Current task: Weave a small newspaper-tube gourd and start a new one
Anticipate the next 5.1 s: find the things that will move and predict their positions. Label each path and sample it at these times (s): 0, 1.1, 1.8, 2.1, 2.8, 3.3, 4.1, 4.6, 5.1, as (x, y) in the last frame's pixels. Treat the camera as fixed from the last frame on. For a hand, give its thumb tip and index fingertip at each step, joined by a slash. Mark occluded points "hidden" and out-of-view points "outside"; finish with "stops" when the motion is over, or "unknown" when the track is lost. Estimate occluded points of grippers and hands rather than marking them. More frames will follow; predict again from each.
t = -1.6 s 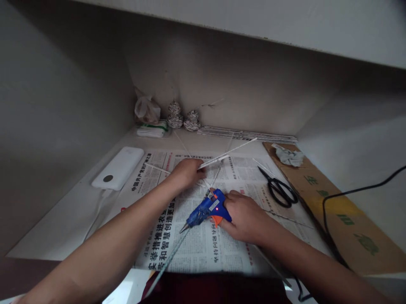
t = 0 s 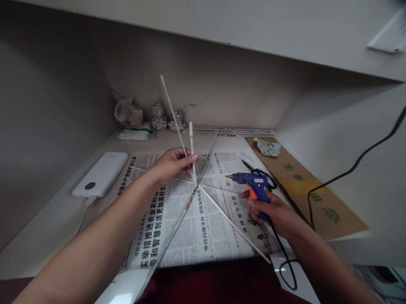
blue hot glue gun: (253, 182) (232, 187) (221, 184) (222, 184) (220, 185) stops
left hand: (199, 157)/(195, 160) (200, 164)/(197, 166) (199, 163)/(199, 163) (199, 162)/(199, 163) (200, 162)/(198, 164) (201, 163)/(200, 165) (202, 165)/(203, 167) (203, 167)/(205, 168) (202, 169)/(205, 165)
right hand: (249, 200)/(243, 196) (233, 200)/(236, 207) (222, 194)/(227, 199) (222, 194)/(227, 199) (220, 194)/(224, 194) (222, 195)/(224, 197) stops

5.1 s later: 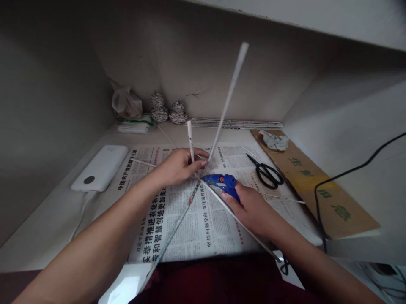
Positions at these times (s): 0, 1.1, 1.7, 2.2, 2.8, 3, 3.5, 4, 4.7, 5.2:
blue hot glue gun: (225, 183) (224, 181) (222, 177) (224, 178) (222, 177) (223, 179) (275, 176) (313, 172) (370, 192) (321, 178)
left hand: (205, 164)/(209, 159) (191, 189)/(200, 176) (194, 185)/(202, 173) (196, 182)/(196, 177) stops
right hand: (225, 194)/(225, 191) (225, 192)/(225, 194) (224, 188)/(227, 189) (225, 188)/(229, 191) (222, 188)/(226, 192) (223, 189)/(227, 192) (273, 188)/(269, 190) (312, 184)/(306, 184) (361, 199)/(361, 189) (325, 184)/(335, 172)

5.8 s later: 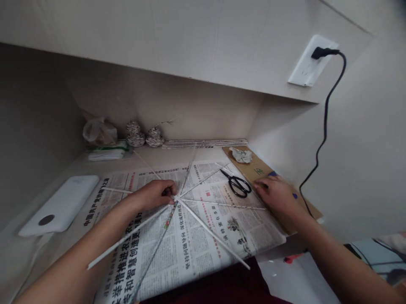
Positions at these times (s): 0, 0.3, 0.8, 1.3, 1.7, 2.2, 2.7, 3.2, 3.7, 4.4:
short white paper tube: (223, 166) (223, 166) (226, 154) (205, 172) (176, 197) (173, 195) (172, 196) stops
right hand: (256, 184)/(255, 184) (234, 172)/(233, 173) (233, 160)/(232, 158) unknown

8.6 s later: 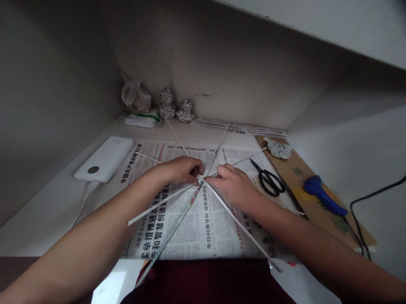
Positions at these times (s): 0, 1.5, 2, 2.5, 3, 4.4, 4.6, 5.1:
short white paper tube: (206, 179) (279, 168) (275, 155) (273, 157) (279, 164) (221, 168) (222, 173) (232, 187)
left hand: (196, 184)/(201, 175) (190, 168)/(188, 166) (189, 168)/(181, 168) (190, 170)/(184, 170) (191, 170)/(186, 171) (217, 160)/(216, 156) (218, 159)/(217, 156) (220, 160)/(219, 157)
right hand: (214, 185)/(210, 183) (277, 167)/(275, 160) (272, 157)/(275, 153) (271, 158)/(273, 160) (276, 153)/(274, 157) (221, 172)/(217, 176) (221, 172)/(217, 177) (222, 167)/(217, 179)

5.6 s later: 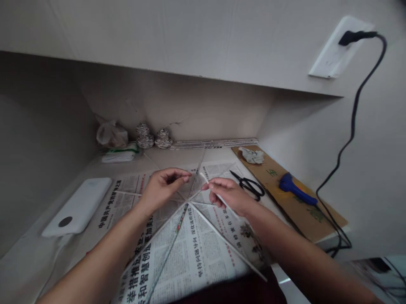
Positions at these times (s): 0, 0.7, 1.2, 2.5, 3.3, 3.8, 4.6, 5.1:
short white paper tube: (211, 187) (250, 169) (255, 176) (252, 171) (197, 181) (201, 180) (194, 175) (189, 173)
left hand: (191, 179)/(191, 176) (187, 177)/(186, 175) (186, 178)/(185, 176) (188, 179)/(188, 178) (199, 191)/(201, 196) (200, 193)/(202, 199) (188, 177)/(188, 173) (183, 171)/(179, 169)
right hand: (211, 182)/(206, 189) (251, 170)/(252, 169) (255, 178)/(258, 180) (250, 170)/(250, 169) (199, 170)/(197, 171) (206, 169)/(203, 171) (205, 168)/(208, 177) (200, 178)/(199, 181)

